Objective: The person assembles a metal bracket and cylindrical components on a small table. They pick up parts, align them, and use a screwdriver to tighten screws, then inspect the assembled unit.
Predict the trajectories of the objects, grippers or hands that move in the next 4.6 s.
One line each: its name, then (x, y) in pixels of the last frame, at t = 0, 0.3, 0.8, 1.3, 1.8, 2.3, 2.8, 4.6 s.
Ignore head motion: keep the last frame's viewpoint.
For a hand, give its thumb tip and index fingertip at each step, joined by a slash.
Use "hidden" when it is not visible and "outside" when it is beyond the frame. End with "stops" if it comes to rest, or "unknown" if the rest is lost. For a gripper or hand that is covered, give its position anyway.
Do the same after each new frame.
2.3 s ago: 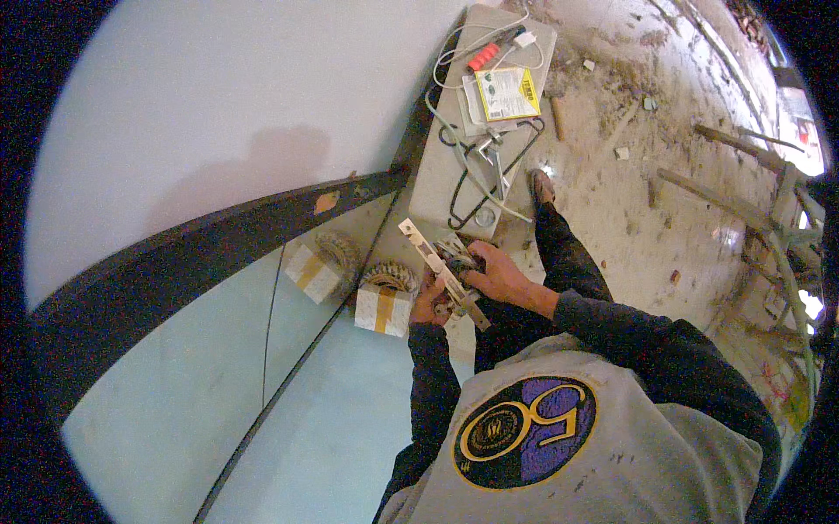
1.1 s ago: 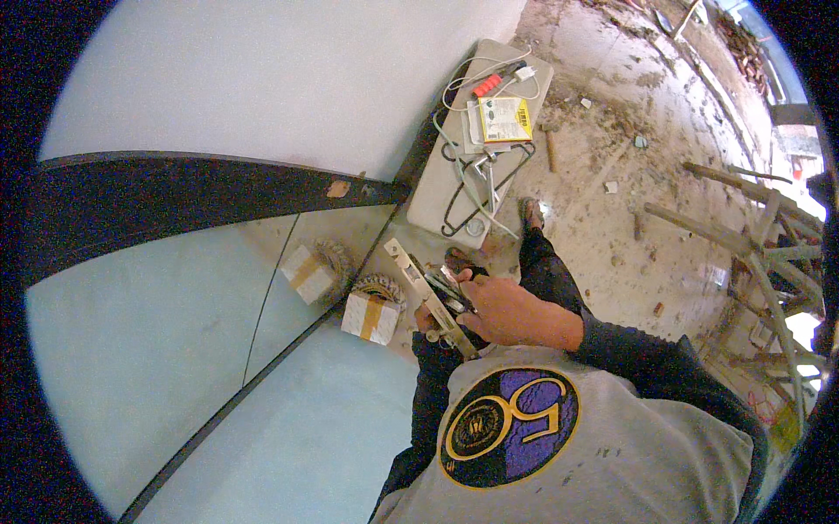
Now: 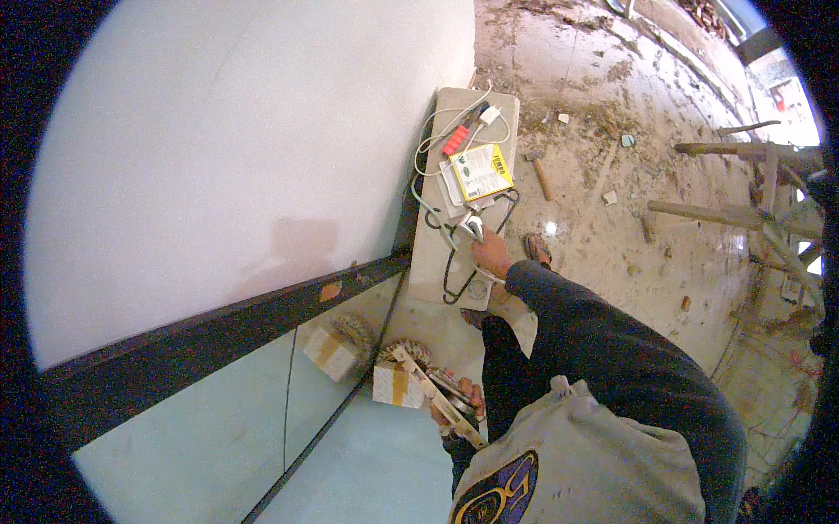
metal mortise lock with plates and fittings: (442, 397) (443, 372) (503, 366) (620, 324) (678, 277) (679, 211) (706, 166) (668, 184)
silver lever door handle: (468, 223) (502, 216) (554, 319) (692, 263) (735, 237) (719, 172) (728, 143) (780, 163)
silver lever door handle: (477, 232) (511, 243) (587, 352) (729, 292) (767, 271) (754, 193) (760, 142) (812, 187)
left hand: (427, 397)/(447, 370) (426, 376)/(453, 347) (489, 365)/(529, 328) (607, 320)/(637, 286) (666, 277)/(689, 255) (671, 200)/(684, 192) (698, 164)/(711, 160) (665, 177)/(684, 185)
right hand: (473, 242)/(479, 230) (500, 256)/(503, 230) (551, 366)/(552, 344) (680, 315)/(678, 289) (720, 284)/(724, 267) (708, 221)/(714, 206) (724, 195)/(727, 186) (784, 217)/(768, 179)

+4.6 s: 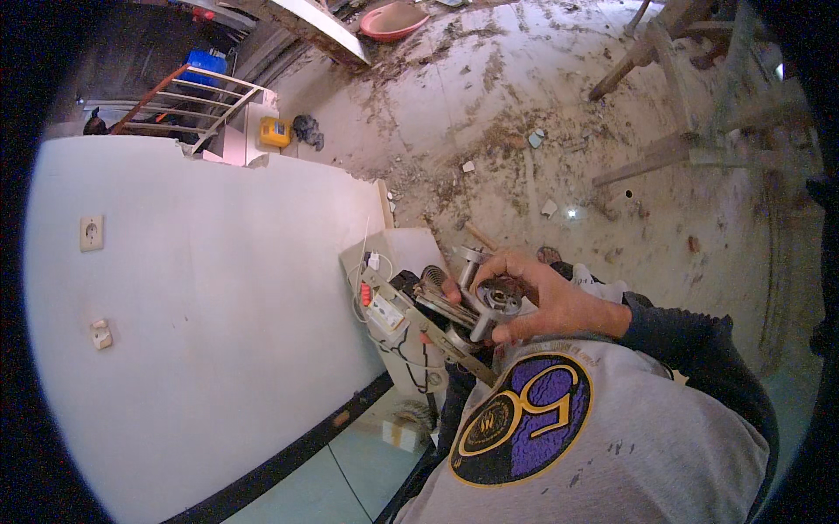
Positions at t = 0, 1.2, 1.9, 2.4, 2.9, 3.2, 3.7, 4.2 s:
metal mortise lock with plates and fittings: (429, 321) (446, 325) (459, 309) (437, 318) (435, 317) (433, 317) (429, 302) hidden
silver lever door handle: (468, 271) (482, 275) (494, 271) (489, 271) (486, 271) (481, 267) (463, 262) hidden
silver lever door handle: (496, 304) (529, 248) (536, 238) (540, 246) (543, 255) (535, 260) (549, 247) (574, 266)
left hand: (432, 309)/(461, 295) (428, 320)/(458, 295) (439, 319)/(479, 276) (437, 336)/(467, 307) (431, 347)/(463, 319) (429, 348)/(461, 321) (421, 330)/(450, 300) unknown
right hand: (498, 339)/(482, 285) (512, 264)/(504, 240) (519, 244)/(517, 224) (513, 282)/(514, 242) (507, 289)/(516, 246) (501, 295)/(511, 246) (529, 254)/(538, 227) (568, 283)/(545, 260)

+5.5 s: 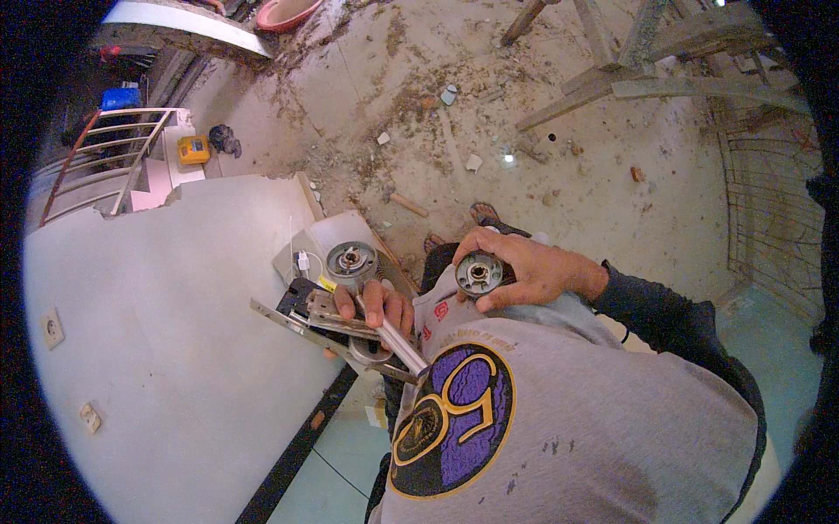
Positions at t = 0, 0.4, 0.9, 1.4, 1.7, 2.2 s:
metal mortise lock with plates and fittings: (328, 327) (327, 325) (327, 323) (328, 325) (343, 323) (363, 308)
silver lever door handle: (355, 272) (354, 270) (354, 269) (358, 268) (371, 265) (376, 266)
silver lever door handle: (480, 274) (482, 273) (484, 267) (477, 258) (479, 257) (493, 243)
left hand: (330, 356)/(343, 317) (328, 354)/(341, 314) (329, 352)/(342, 311) (332, 334)/(346, 311) (341, 333)/(358, 304) (358, 326)/(378, 280)
right hand: (481, 310)/(457, 262) (479, 314)/(462, 259) (494, 288)/(458, 252) (487, 279)/(461, 248) (489, 276)/(469, 241) (498, 238)/(479, 220)

